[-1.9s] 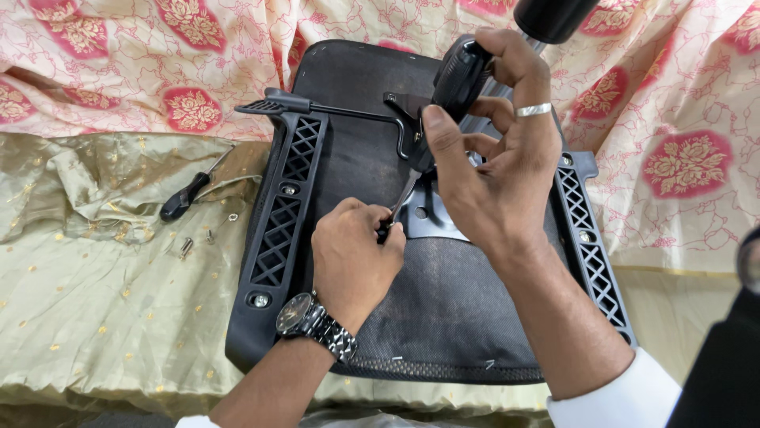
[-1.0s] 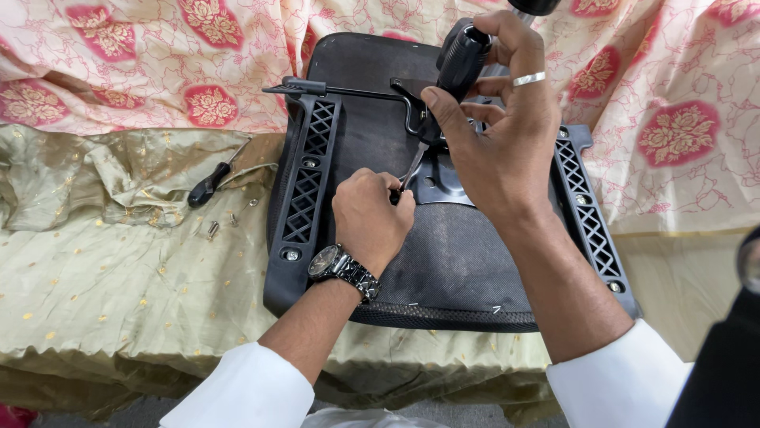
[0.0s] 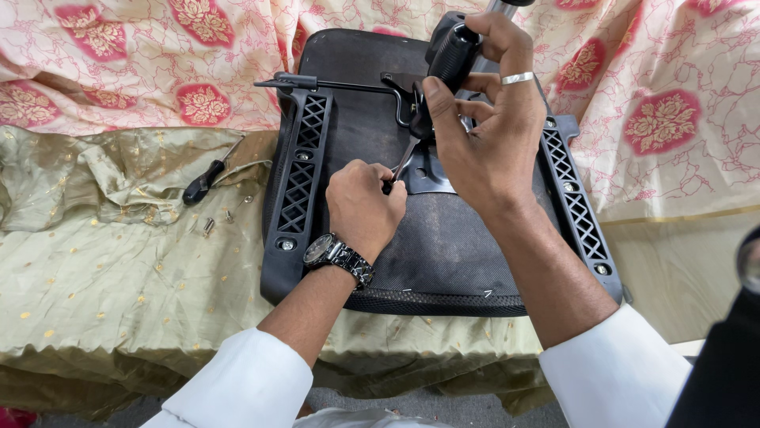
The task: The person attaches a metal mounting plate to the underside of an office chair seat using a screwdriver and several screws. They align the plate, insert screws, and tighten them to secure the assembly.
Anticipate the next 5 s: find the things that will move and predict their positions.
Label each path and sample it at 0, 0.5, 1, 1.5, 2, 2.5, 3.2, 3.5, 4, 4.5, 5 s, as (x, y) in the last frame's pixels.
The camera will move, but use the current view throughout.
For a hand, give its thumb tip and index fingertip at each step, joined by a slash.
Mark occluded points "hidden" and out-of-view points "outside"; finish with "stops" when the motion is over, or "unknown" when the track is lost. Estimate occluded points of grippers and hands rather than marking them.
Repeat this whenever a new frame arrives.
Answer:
right hand: (431, 83)/(477, 32) (424, 84)/(474, 38) (430, 87)/(465, 27) (416, 86)/(461, 26) (440, 74)/(469, 13) (427, 61)/(464, 24) (425, 66)/(467, 28) (425, 77)/(466, 28) (432, 72)/(451, 21) (434, 71)/(460, 13) (422, 79)/(458, 22)

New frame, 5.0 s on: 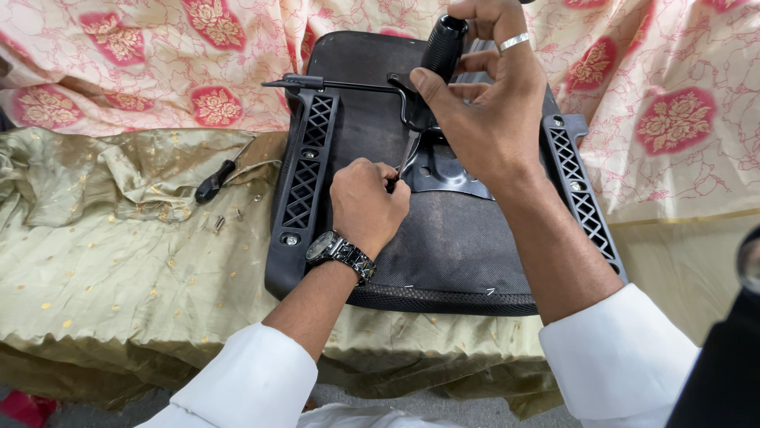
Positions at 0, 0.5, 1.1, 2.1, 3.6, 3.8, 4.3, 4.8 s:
right hand: (421, 77)/(454, 20) (425, 70)/(452, 11) (407, 76)/(443, 11) (432, 65)/(457, 10) (426, 71)/(455, 21) (417, 76)/(450, 25) (418, 79)/(443, 14) (434, 79)/(474, 29)

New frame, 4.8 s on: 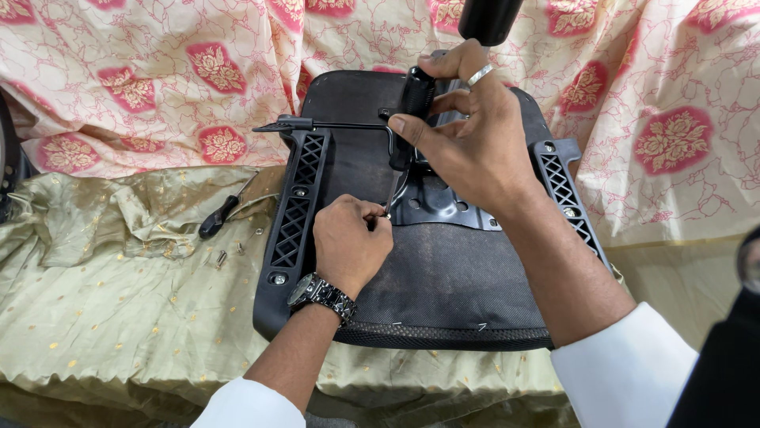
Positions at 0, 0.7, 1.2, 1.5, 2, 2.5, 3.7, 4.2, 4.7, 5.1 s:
large black-handled screwdriver: (404, 137) (392, 140) (393, 140) (396, 138) (397, 136) (390, 138) (392, 131) (470, 226) (449, 224) (446, 218)
right hand: (400, 123)/(433, 75) (381, 130)/(409, 86) (384, 128)/(410, 88) (385, 121)/(418, 86) (385, 116)/(416, 84) (375, 119)/(398, 88) (381, 104)/(410, 66) (444, 194)/(440, 178) (430, 212)/(436, 197) (429, 213)/(434, 203)

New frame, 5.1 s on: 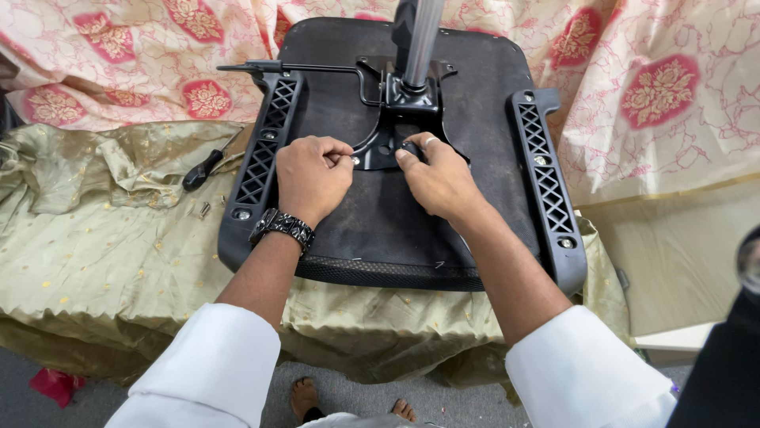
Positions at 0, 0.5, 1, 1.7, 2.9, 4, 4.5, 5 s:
large black-handled screwdriver: (418, 160) (416, 157) (345, 143) (344, 138) (340, 140) (342, 144) (372, 187) (426, 218)
silver screw: (204, 209) (204, 209) (204, 209) (204, 209) (204, 209) (178, 115) (205, 100) (362, 170)
left hand: (345, 156)/(348, 150) (291, 116)/(296, 113) (216, 120)/(224, 120) (188, 200)/(187, 198) (213, 177)/(218, 177) (196, 115)/(201, 108) (231, 95)/(243, 98) (368, 169)/(371, 146)
right hand: (399, 154)/(407, 147) (379, 158)/(403, 146) (318, 156)/(346, 129) (312, 145)/(347, 132) (308, 142)/(345, 132) (313, 149)/(350, 130) (313, 160)/(326, 156) (375, 168)/(365, 159)

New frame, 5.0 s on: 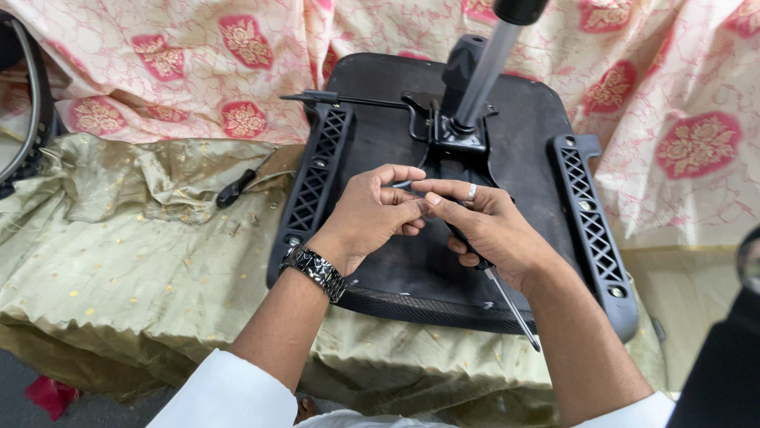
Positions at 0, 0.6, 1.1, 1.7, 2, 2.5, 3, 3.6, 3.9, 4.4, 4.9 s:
large black-handled screwdriver: (479, 256) (547, 286) (553, 271) (557, 248) (567, 227) (544, 184) (532, 182) (531, 172) (533, 173) (528, 177) (539, 179)
silver screw: (423, 204) (487, 224) (491, 195) (481, 186) (498, 175) (522, 202) hidden hidden hidden hidden (532, 211)
left hand: (423, 203)/(424, 180) (482, 224)/(482, 193) (479, 199)/(487, 177) (482, 186)/(489, 168) (495, 172)/(498, 158) (492, 180)/(492, 178) (494, 202)/(493, 190) (493, 196)/(491, 187) stops
right hand: (433, 203)/(419, 193) (489, 223)/(479, 217) (496, 206)/(489, 200) (489, 192)/(488, 199) (507, 181)/(504, 189) (523, 208)/(528, 193) (512, 205)/(518, 194) (515, 204)/(516, 193) (521, 203)/(514, 190) (522, 218)/(517, 200) (536, 219)/(523, 200)

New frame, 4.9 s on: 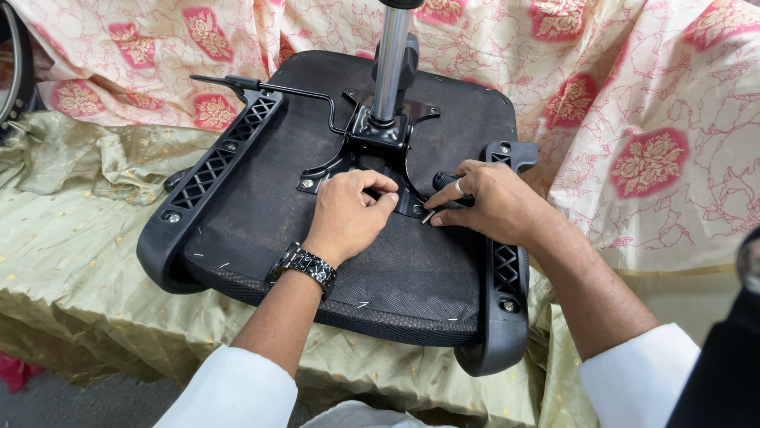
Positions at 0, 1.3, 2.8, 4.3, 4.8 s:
large black-handled screwdriver: (445, 184) (457, 176) (465, 175) (493, 121) (490, 120)
silver screw: (427, 218) hidden (419, 203) stops
left hand: (393, 196)/(393, 190) (420, 204)/(406, 208) (425, 211)/(419, 198) stops
right hand: (440, 227)/(430, 206) (442, 208)/(436, 194) (449, 202)/(444, 192) (481, 100)/(566, 58) (472, 100)/(555, 58)

